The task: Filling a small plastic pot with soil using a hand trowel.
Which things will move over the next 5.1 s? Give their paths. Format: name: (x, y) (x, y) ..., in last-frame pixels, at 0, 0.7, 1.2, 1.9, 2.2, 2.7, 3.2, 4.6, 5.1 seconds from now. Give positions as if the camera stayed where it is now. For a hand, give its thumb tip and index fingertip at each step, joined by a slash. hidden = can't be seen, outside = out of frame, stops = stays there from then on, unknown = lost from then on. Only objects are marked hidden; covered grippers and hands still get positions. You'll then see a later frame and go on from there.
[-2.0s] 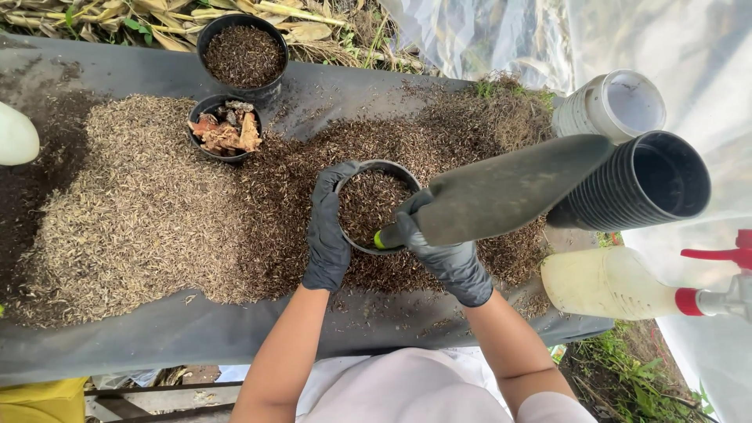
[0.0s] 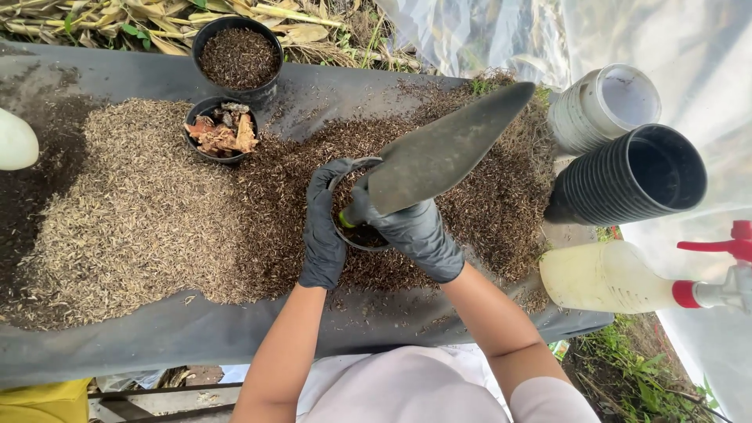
dark hand trowel with green-accented handle: (417, 170) (440, 143) (449, 144) (471, 143) (442, 162) (433, 165) (479, 184) (549, 176) (509, 301)
left hand: (331, 185)/(349, 165) (329, 187)/(348, 166) (354, 187)/(339, 153) (330, 187)/(351, 168) (331, 186)/(350, 170) (328, 185)/(348, 167) (328, 187)/(348, 170) (334, 185)/(350, 172) (328, 191)/(340, 169)
right hand: (346, 201)/(368, 157) (370, 171)/(384, 176) (377, 159)/(381, 158) (380, 171)/(409, 156) (381, 208)/(421, 204) (365, 195)/(382, 189) (393, 196)/(401, 182) (481, 215)/(509, 175) (542, 332)/(518, 307)

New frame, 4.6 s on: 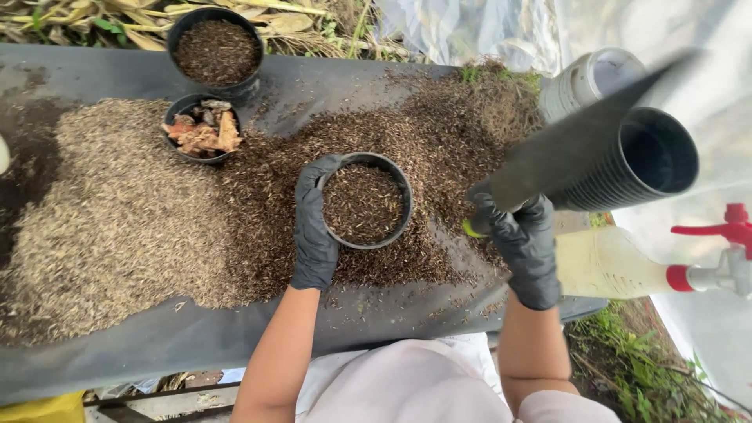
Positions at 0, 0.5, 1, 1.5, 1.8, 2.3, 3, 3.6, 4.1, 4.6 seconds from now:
dark hand trowel with green-accented handle: (543, 165) (506, 290) (484, 232) (449, 207) (425, 201) (415, 197) (416, 154) (466, 243) (476, 222) (429, 189)
left hand: (322, 183)/(339, 168) (316, 189)/(328, 166) (321, 194)/(342, 174) (320, 193)/(341, 169) (340, 182)/(345, 169) (342, 183)/(344, 169) (337, 184)/(346, 168) (324, 185)/(343, 167) (322, 193)/(339, 167) (333, 187)/(345, 162)
right hand: (475, 207)/(502, 165) (540, 320)/(515, 297) (498, 266)/(507, 245) (483, 246)/(490, 221) (453, 226)/(458, 203) (446, 217)/(452, 203) (449, 189)/(452, 181) (473, 269)/(476, 252) (501, 264)/(511, 237) (456, 233)/(463, 213)

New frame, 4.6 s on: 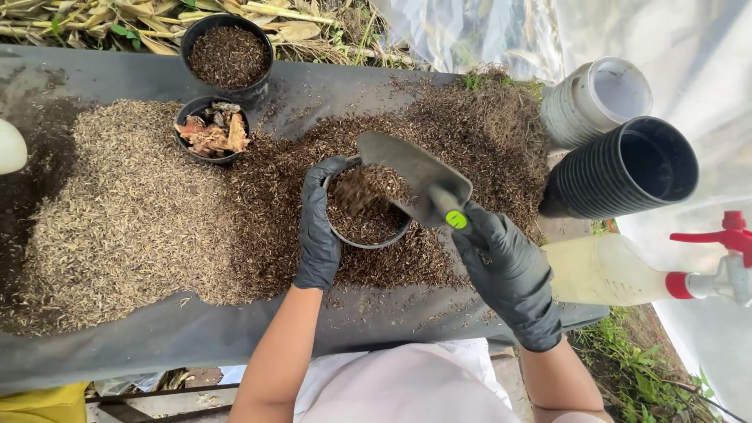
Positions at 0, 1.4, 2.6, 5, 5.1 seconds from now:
dark hand trowel with green-accented handle: (431, 192) (442, 142) (494, 190) (497, 175) (497, 176)
left hand: (337, 188)/(350, 164) (321, 182)/(340, 160) (350, 184)/(340, 155) (321, 184)/(340, 164) (322, 184)/(341, 164)
right hand: (456, 235)/(463, 216) (361, 173)/(391, 142) (402, 177)/(392, 179) (419, 177)/(418, 178) (420, 171)/(415, 177)

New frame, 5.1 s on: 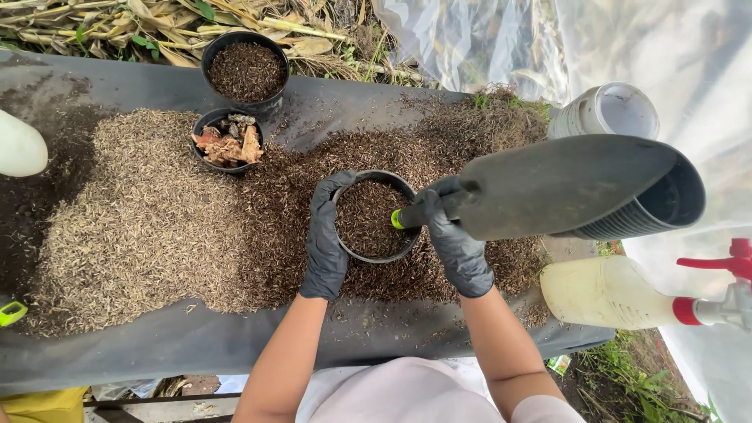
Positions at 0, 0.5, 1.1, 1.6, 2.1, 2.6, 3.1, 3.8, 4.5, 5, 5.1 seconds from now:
dark hand trowel with green-accented handle: (505, 194) (413, 140) (409, 167) (484, 182) (455, 205) (487, 199) (446, 169) (503, 199) (444, 165) (437, 188) (467, 196)
left hand: (334, 197)/(353, 178) (355, 199)/(361, 185) (331, 199)/(353, 179) (331, 198)/(351, 182) (330, 199)/(350, 180) (330, 197)/(350, 179) (340, 198)/(351, 179) (360, 203)/(353, 174) (354, 205)/(357, 181) (330, 199)/(351, 181) (331, 197)/(352, 180)
right hand: (429, 186)/(424, 193) (391, 163)/(395, 163) (414, 164)/(409, 161) (431, 190)/(425, 176) (416, 200)/(416, 196) (443, 199)/(448, 196) (412, 181)/(415, 173) (410, 203)/(411, 205) (428, 168)/(428, 167) (393, 188)/(401, 189) (412, 198)/(396, 196)

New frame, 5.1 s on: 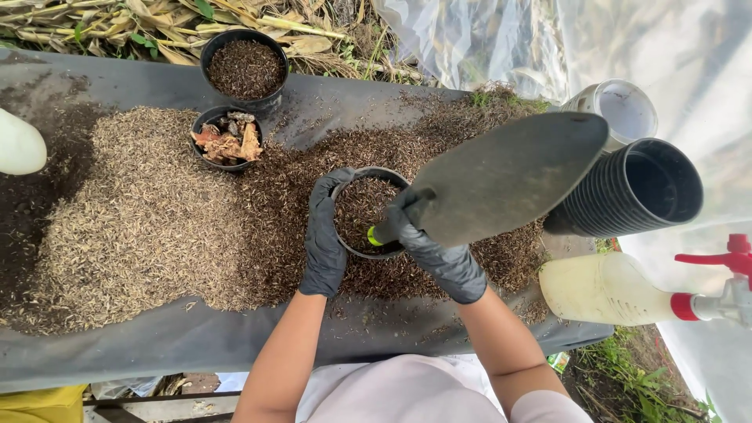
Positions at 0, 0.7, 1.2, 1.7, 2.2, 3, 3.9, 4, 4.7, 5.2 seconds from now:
dark hand trowel with green-accented handle: (464, 195) (427, 201) (507, 275) (462, 283) (485, 269) (492, 251) (520, 292) (497, 290) (472, 255) (475, 303)
right hand: (410, 197)/(394, 194) (398, 192)/(430, 154) (521, 308)/(519, 280) (471, 304)/(467, 293) (512, 296)/(508, 277) (502, 289)/(510, 273) (534, 328)/(525, 299) (515, 324)/(503, 304) (487, 302)/(496, 270) (511, 333)/(499, 305)

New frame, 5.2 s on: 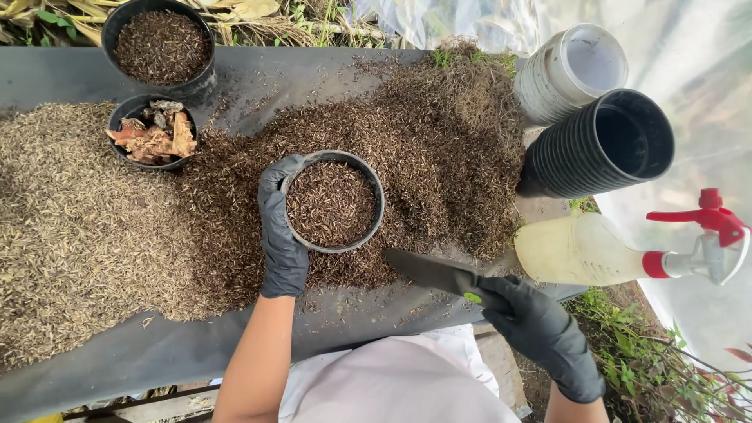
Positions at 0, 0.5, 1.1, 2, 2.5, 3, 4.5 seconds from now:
dark hand trowel with green-accented handle: (452, 280) (489, 215) (457, 234) (457, 258) (460, 230) (408, 209) (434, 153)
left hand: (278, 190)/(294, 163) (280, 189)/(299, 167) (279, 188)/(295, 162) (279, 189)/(294, 161) (280, 187)/(296, 163) (297, 184)/(291, 148) (298, 185)/(311, 167)
right hand: (490, 306)/(476, 280) (498, 261)/(507, 235) (475, 275)/(473, 256) (479, 290)/(465, 263) (487, 273)/(482, 247) (448, 257)/(451, 221) (435, 209)/(440, 189)

